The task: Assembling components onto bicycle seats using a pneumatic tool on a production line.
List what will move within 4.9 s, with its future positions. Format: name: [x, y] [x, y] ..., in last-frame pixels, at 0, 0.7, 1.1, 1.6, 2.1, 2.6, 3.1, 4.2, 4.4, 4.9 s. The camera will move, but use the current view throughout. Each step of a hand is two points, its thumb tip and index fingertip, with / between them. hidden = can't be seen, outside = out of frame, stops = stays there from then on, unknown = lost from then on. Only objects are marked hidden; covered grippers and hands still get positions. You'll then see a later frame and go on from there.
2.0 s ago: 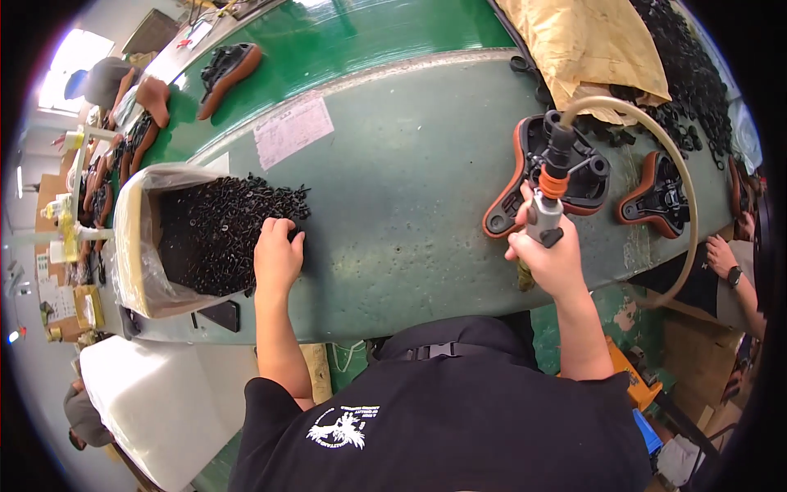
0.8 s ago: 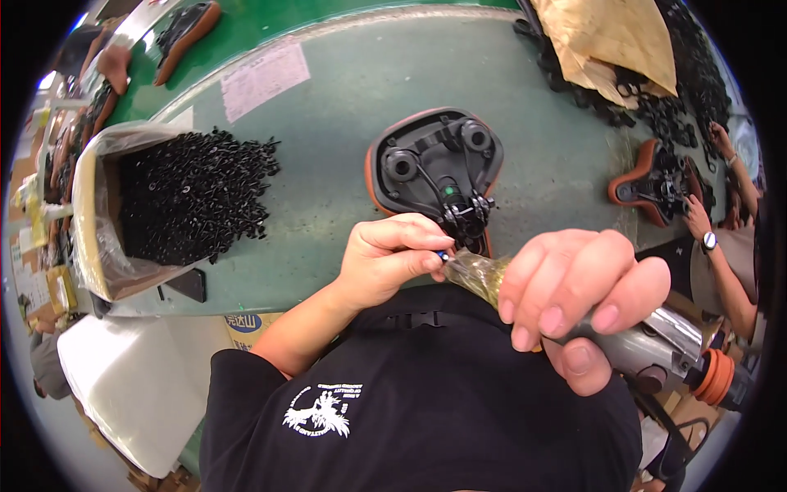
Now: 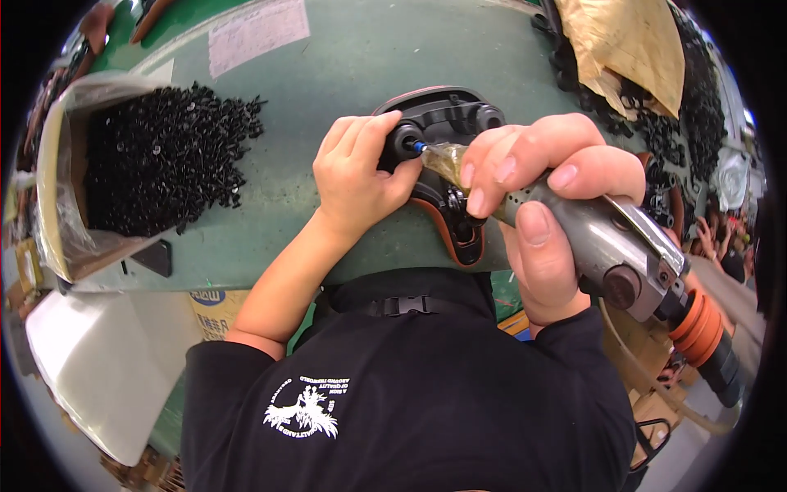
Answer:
pneumatic screwdriver: [584, 234] [454, 218] [445, 219] [477, 176] [498, 274] [624, 291] [647, 346] [630, 248] [612, 236] [581, 202]
black and brown bicycle seat: [440, 154] [447, 160] [442, 164] [457, 167] [452, 174] [440, 180] [440, 180] [446, 189] stops
left hand: [404, 150]/[394, 115] [417, 157]/[401, 120] [410, 156]/[393, 119] [419, 148]/[396, 114] [418, 192]/[394, 162] [256, 132]/[252, 127] [455, 253]/[477, 235] [447, 167]/[459, 142] [454, 166]/[462, 140] [455, 167]/[466, 138]
right hand: [524, 217]/[571, 177] [434, 211]/[461, 169] [410, 197]/[448, 162] [424, 142]/[451, 106] [459, 261]/[463, 204] [599, 294]/[638, 260] [622, 379]/[667, 361] [579, 213]/[619, 195] [553, 205]/[593, 180] [545, 181]/[577, 167]

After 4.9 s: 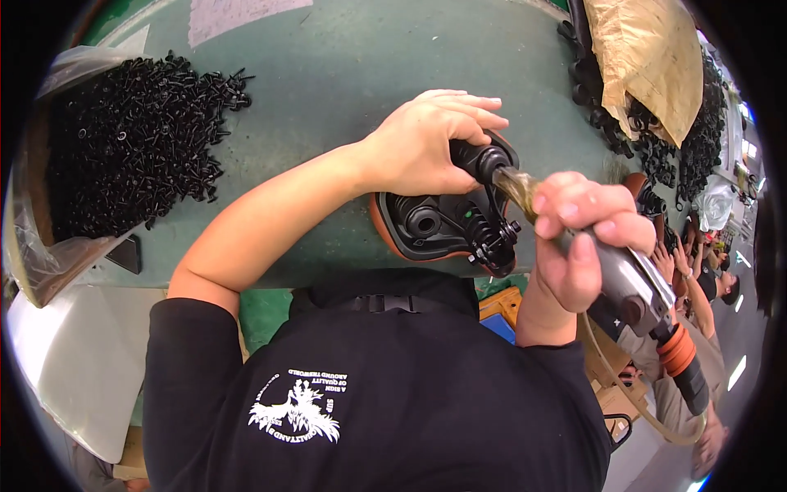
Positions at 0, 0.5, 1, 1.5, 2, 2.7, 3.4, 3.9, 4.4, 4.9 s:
pneumatic screwdriver: [609, 268] [647, 324] [629, 257] [531, 221] [569, 283] [626, 395] [628, 377] [636, 361] [602, 326] [570, 289]
black and brown bicycle seat: [449, 203] [469, 207] outside hidden hidden hidden hidden hidden hidden hidden
black and brown bicycle seat: [642, 197] [642, 197] [642, 197] [571, 201] [500, 203] [500, 203] [501, 206] [503, 210] [490, 209] [476, 207]
small black screw: hidden hidden hidden hidden hidden [471, 277] [564, 282] [553, 249] hidden hidden
left hand: [463, 176]/[480, 147] [462, 172]/[478, 138] outside [206, 129]/[199, 122] [240, 120]/[234, 111] [465, 279]/[489, 267] [458, 170]/[488, 141] [462, 176]/[481, 143] [466, 181]/[485, 150] [467, 187]/[488, 153]
right hand: [579, 239]/[612, 232] [611, 294]/[649, 280] [626, 238]/[630, 238] [503, 239]/[510, 198] [538, 295]/[545, 278] [603, 424]/[639, 395] [617, 393]/[645, 384] [627, 355]/[672, 350] [610, 314]/[652, 297] [569, 274]/[604, 247]

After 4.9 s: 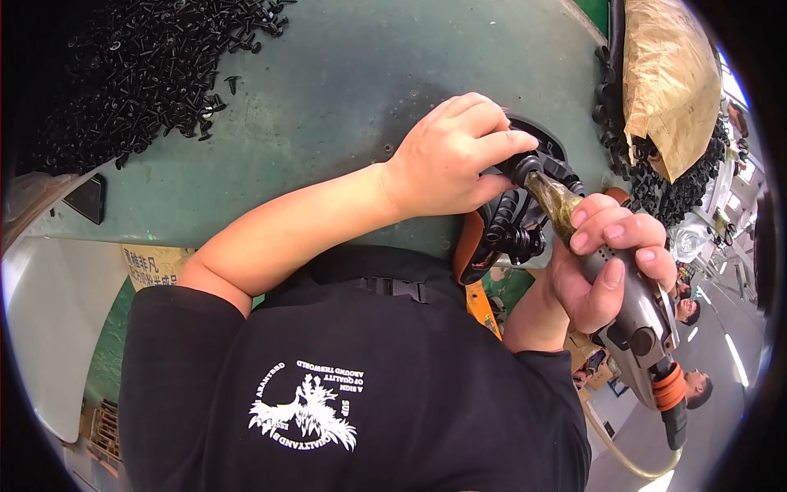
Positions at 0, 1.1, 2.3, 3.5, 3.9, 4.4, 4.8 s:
pneumatic screwdriver: [617, 289] [634, 346] [637, 369] [648, 297] [602, 292] [602, 246] [525, 271]
black and brown bicycle seat: [514, 194] [560, 254] [539, 225] [526, 219] hidden hidden hidden
black and brown bicycle seat: [619, 198] [619, 198] [619, 198] [619, 198] [619, 198] [611, 218] [526, 187]
left hand: [493, 172]/[531, 144] [239, 75]/[228, 68] [495, 168]/[535, 158] [508, 186]/[536, 167] unknown
right hand: [615, 276]/[653, 258] [628, 355]/[666, 347] [618, 362]/[651, 363] [625, 263]/[656, 253] [597, 272]/[602, 272] [594, 231]/[599, 230] [496, 284]/[503, 269]

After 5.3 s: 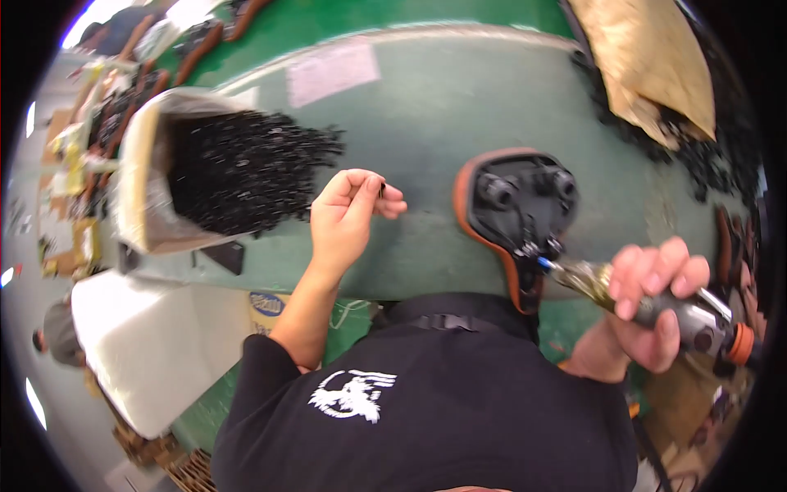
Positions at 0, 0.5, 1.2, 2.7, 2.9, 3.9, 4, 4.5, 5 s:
pneumatic screwdriver: [658, 314] [654, 329] [643, 337] [518, 220] [561, 290] [668, 351] [668, 353] [688, 339] [667, 296]
black and brown bicycle seat: [516, 215] [516, 215] [516, 215] [518, 225] [522, 229] [531, 212] [531, 212] [528, 226] [518, 232]
small black screw: [382, 188] [504, 269] hidden hidden hidden hidden hidden hidden hidden
small black screw: hidden hidden hidden hidden hidden [528, 262] [531, 266] [658, 249] hidden
left hand: [370, 178]/[377, 182] [500, 256]/[505, 254] [504, 282]/[521, 242] [499, 209]/[485, 177] [490, 238]/[479, 200] [521, 266]/[540, 254] [526, 271]/[544, 257] [519, 201]/[554, 161] [523, 210]/[545, 189]
right hand: [664, 326]/[680, 289] [645, 369]/[674, 329] [619, 373]/[660, 339] [489, 201]/[490, 172] [553, 292]/[574, 249] [646, 382]/[686, 361] [646, 383]/[687, 361] [659, 350]/[707, 339] [631, 268]/[664, 253]

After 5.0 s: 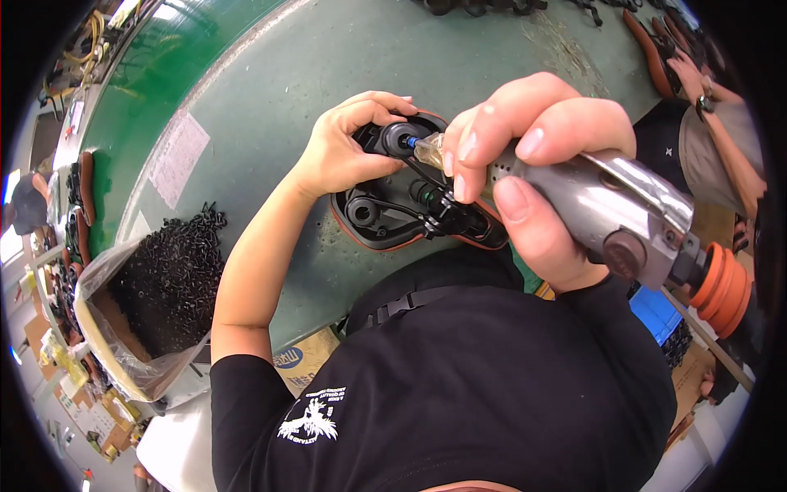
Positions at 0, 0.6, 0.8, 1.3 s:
pneumatic screwdriver: [584, 203] [462, 149] [447, 130] [588, 135]
black and brown bicycle seat: [406, 187] [401, 197] [402, 196] [163, 131]
left hand: [395, 164]/[403, 129] [403, 160]/[409, 132] [405, 158]/[411, 127] [132, 154]/[124, 157]
right hand: [504, 190]/[537, 145] [393, 147]/[404, 128] [390, 142]/[367, 94] [538, 126]/[545, 92]

